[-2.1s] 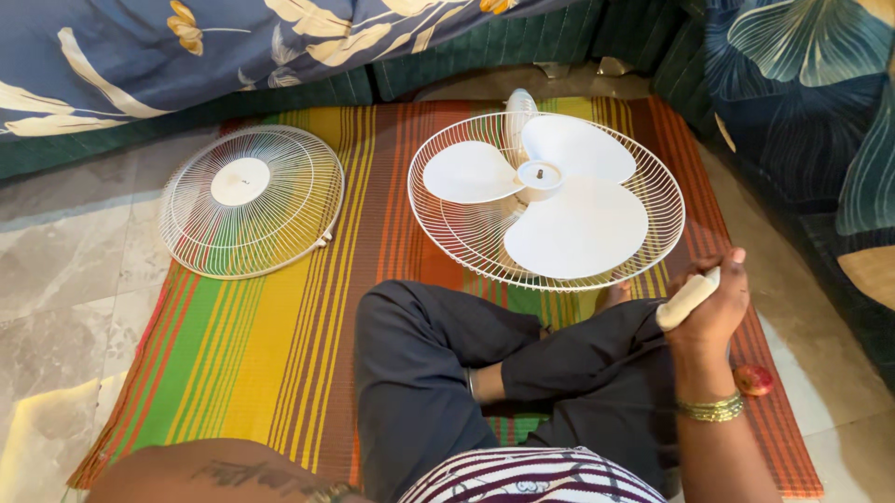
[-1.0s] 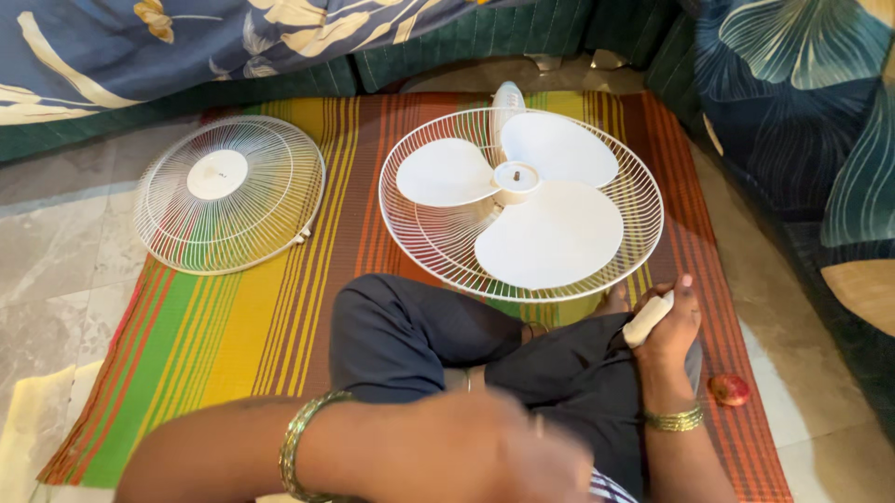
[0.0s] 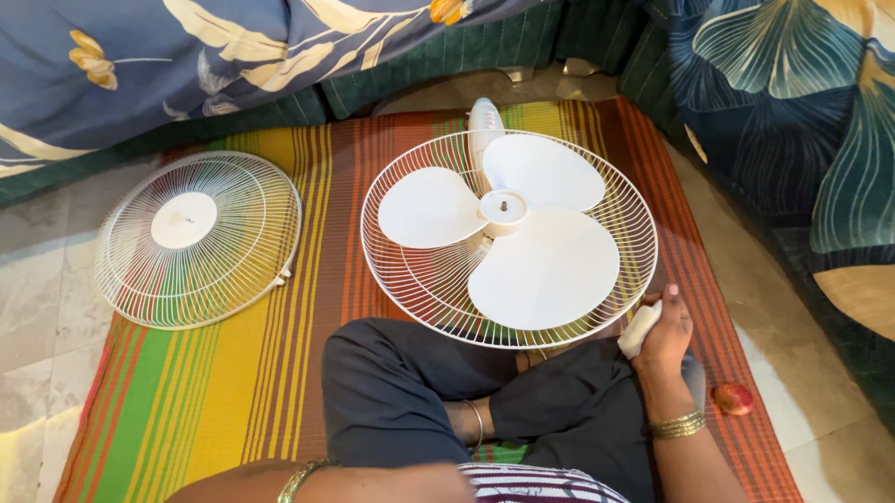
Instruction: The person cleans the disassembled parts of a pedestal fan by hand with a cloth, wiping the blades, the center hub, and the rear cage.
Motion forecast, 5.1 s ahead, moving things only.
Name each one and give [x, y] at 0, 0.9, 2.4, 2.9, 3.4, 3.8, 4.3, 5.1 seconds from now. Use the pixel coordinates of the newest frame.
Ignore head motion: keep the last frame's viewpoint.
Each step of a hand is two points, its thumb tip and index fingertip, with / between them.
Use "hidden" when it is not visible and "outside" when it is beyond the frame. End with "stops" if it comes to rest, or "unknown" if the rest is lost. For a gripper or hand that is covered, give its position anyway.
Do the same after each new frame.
white fan with blades and rear cage: [503, 214] [503, 214] [494, 284] [482, 301] [483, 283] [481, 288] [477, 286] [480, 280]
cream cleaning cloth: [639, 328] [572, 357] [500, 369] [492, 366] [468, 379] [456, 409] [463, 279] [486, 277]
left hand: outside [533, 410]/[528, 344] [419, 457]/[420, 460] [416, 458]/[412, 458] [478, 308]/[465, 248] [466, 315]/[452, 272] [465, 317]/[450, 281] [460, 307]/[447, 279]
right hand: [675, 288]/[652, 302] [585, 345]/[598, 335] [496, 382]/[517, 375] [497, 372]/[493, 346] [474, 384]/[466, 363] [468, 415]/[451, 393] [480, 278]/[460, 261] [492, 280]/[491, 267]

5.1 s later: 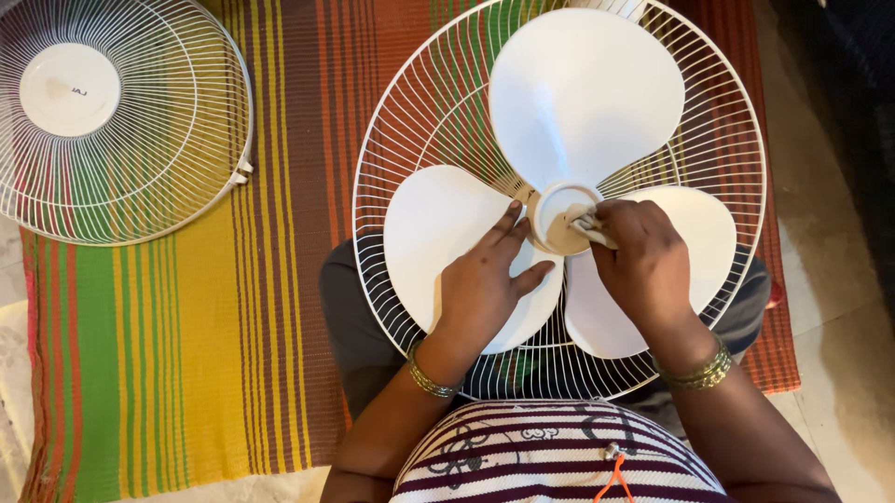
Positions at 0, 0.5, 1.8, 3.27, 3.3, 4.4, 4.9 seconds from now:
white fan with blades and rear cage: [565, 218] [562, 219] [559, 209] [573, 241] stops
cream cleaning cloth: [587, 226] [545, 252] [573, 213] [568, 274] [570, 273] [582, 168] [530, 206]
small round white blade cap: hidden hidden hidden [513, 254] [514, 254] [513, 277] [509, 289]
left hand: [549, 266]/[524, 223] [534, 264]/[521, 237] [541, 274]/[517, 216] [546, 202]/[542, 205] [544, 202]/[540, 205] [556, 239]/[543, 209] [555, 241]/[539, 230]
right hand: [593, 229]/[599, 215] [559, 254]/[557, 241] [583, 215]/[586, 207] [558, 280]/[581, 280] [558, 281]/[581, 282] [582, 189]/[589, 167] [544, 213]/[536, 194]

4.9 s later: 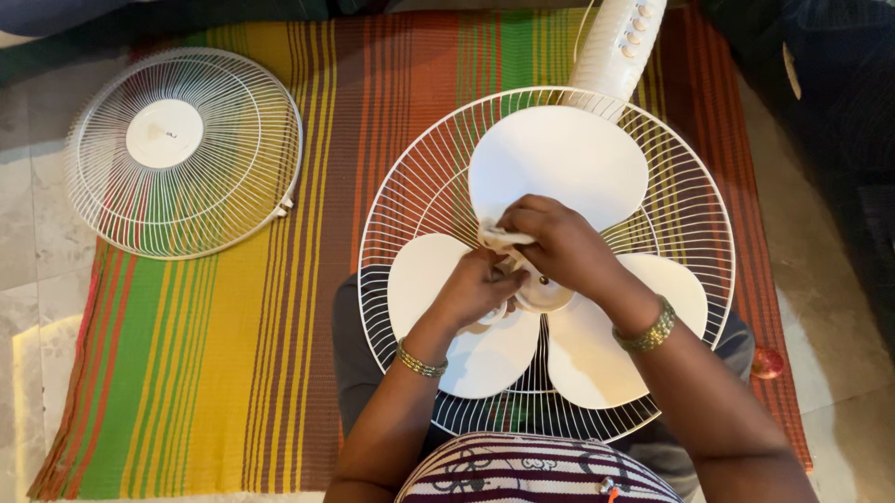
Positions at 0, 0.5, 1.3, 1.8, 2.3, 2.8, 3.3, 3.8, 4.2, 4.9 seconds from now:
cream cleaning cloth: [499, 238] [516, 143] [494, 189] [543, 137] [626, 133] [666, 168] [673, 182] [686, 201] [694, 209] [697, 244]
left hand: [527, 276]/[516, 267] [530, 273]/[524, 263] [536, 279]/[538, 257] [538, 280]/[544, 250] [538, 284]/[546, 246] [538, 285]/[546, 249] [535, 284]/[541, 253] [534, 283]/[540, 251] [533, 277]/[538, 249] [513, 276]/[510, 243]
right hand: [511, 244]/[504, 227] [520, 162]/[510, 143] [484, 166]/[501, 165] [559, 128]/[569, 129] [631, 144]/[641, 144] [672, 179]/[680, 180] [680, 196]/[689, 191] [689, 216]/[697, 213] [694, 226]/[701, 238] [687, 258]/[686, 252]

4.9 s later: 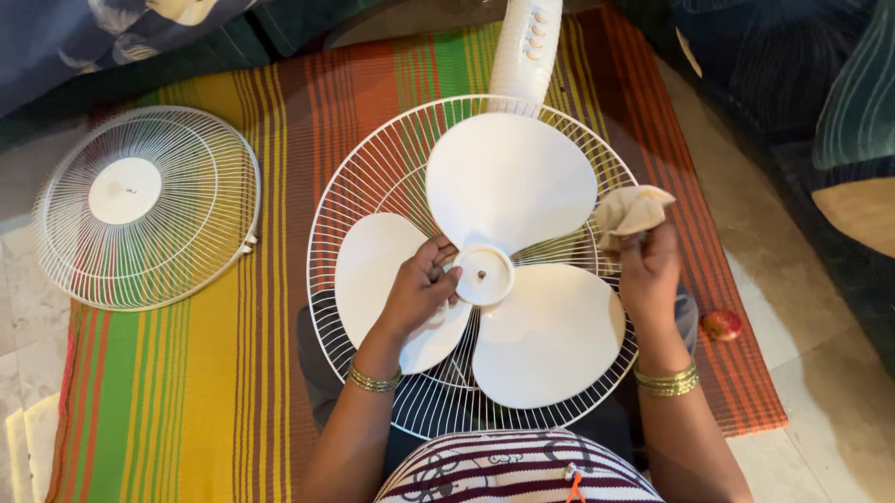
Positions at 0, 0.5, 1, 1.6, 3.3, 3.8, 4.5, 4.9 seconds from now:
white fan with blades and rear cage: [482, 274] [479, 273] [476, 277] [484, 254] [521, 234] hidden hidden [494, 252]
cream cleaning cloth: [629, 212] [508, 251] [546, 240] [599, 217] hidden hidden hidden [617, 211]
small round white blade cap: hidden [445, 320] [449, 325] [449, 305] [275, 356] [263, 351] [246, 380] [246, 380]
left hand: [460, 270]/[455, 238] [464, 276]/[449, 245] [457, 278]/[443, 252] [447, 258]/[439, 231] [238, 344]/[205, 337] [228, 339]/[218, 333] [256, 303]/[230, 292] [519, 264]/[507, 270]
right hand: [621, 227]/[621, 222] [525, 266]/[524, 267] [565, 257]/[563, 254] [599, 235]/[595, 234] [635, 221]/[637, 216] unknown

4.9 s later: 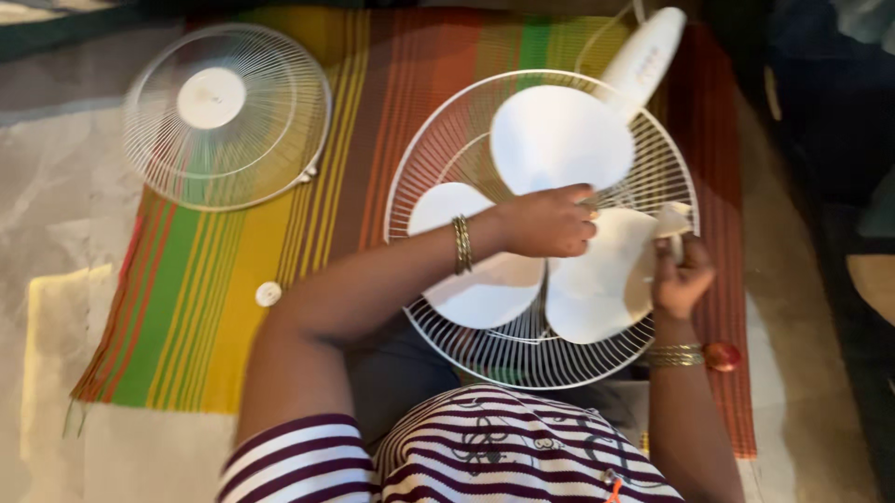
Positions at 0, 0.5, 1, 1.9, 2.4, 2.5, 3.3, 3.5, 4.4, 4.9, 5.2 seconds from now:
white fan with blades and rear cage: [545, 228] [550, 226] [550, 223] [530, 220] [537, 208] [537, 209] [534, 214] [536, 215] [537, 213] [548, 209] [549, 212]
cream cleaning cloth: [673, 221] [672, 219] [672, 218] [645, 225] [650, 228] [657, 220] [683, 211] [685, 211] [686, 210] [691, 235] [690, 238]
left hand: [572, 238]/[559, 242] [546, 226]/[550, 223] [545, 223]/[541, 218] [584, 227]/[582, 195] [597, 220]/[575, 205] [596, 216]/[571, 203] [592, 184]/[563, 186] [589, 181]/[562, 184] [563, 171]/[554, 149] [562, 247]/[606, 229] [561, 253]/[610, 233]
right hand: [664, 242]/[667, 238] [664, 236]/[667, 229] [662, 234]/[663, 230] [642, 244]/[637, 235] [645, 236]/[636, 237] [652, 231]/[642, 231] [674, 216]/[663, 214] [675, 214]/[666, 212] [673, 218]/[672, 223] [675, 238]/[685, 234] [674, 241]/[678, 240]

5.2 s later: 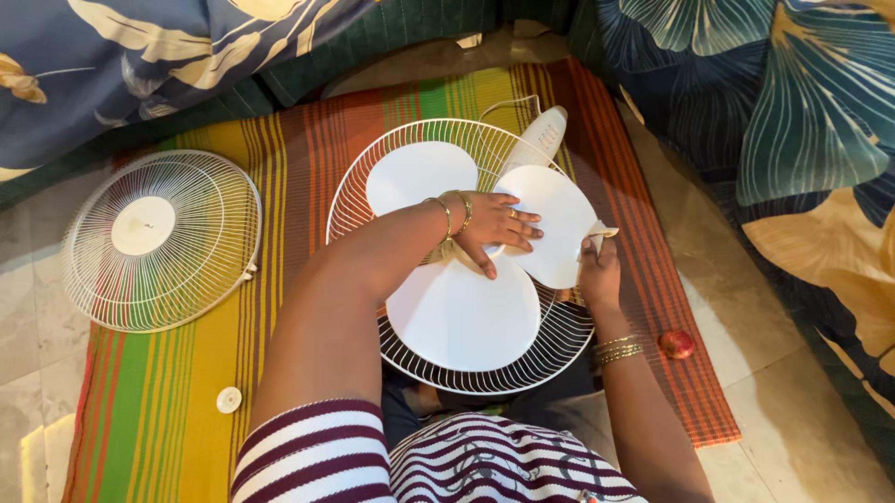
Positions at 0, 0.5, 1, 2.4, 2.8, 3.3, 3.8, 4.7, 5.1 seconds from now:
white fan with blades and rear cage: [473, 245] [467, 258] [469, 267] [458, 264] [454, 264] [459, 266] [460, 264] [476, 260] [483, 260]
cream cleaning cloth: [600, 235] [595, 235] [580, 237] [490, 249] [499, 247] [537, 241] [554, 237] [500, 199] [490, 231]
left hand: [490, 280]/[528, 249] [504, 282]/[522, 244] [509, 277]/[507, 241] [479, 258]/[479, 245] [472, 264]/[478, 251] [470, 260]/[482, 245] [468, 260]/[483, 245] [464, 272]/[481, 255] [479, 283]/[503, 257]
right hand: [588, 241]/[592, 239] [586, 239]/[583, 240] [569, 239]/[564, 241] [495, 256]/[500, 255] [504, 259]/[510, 253] [538, 254]/[540, 254] [551, 252]/[557, 249] [523, 206]/[514, 202] [505, 244]/[493, 225]

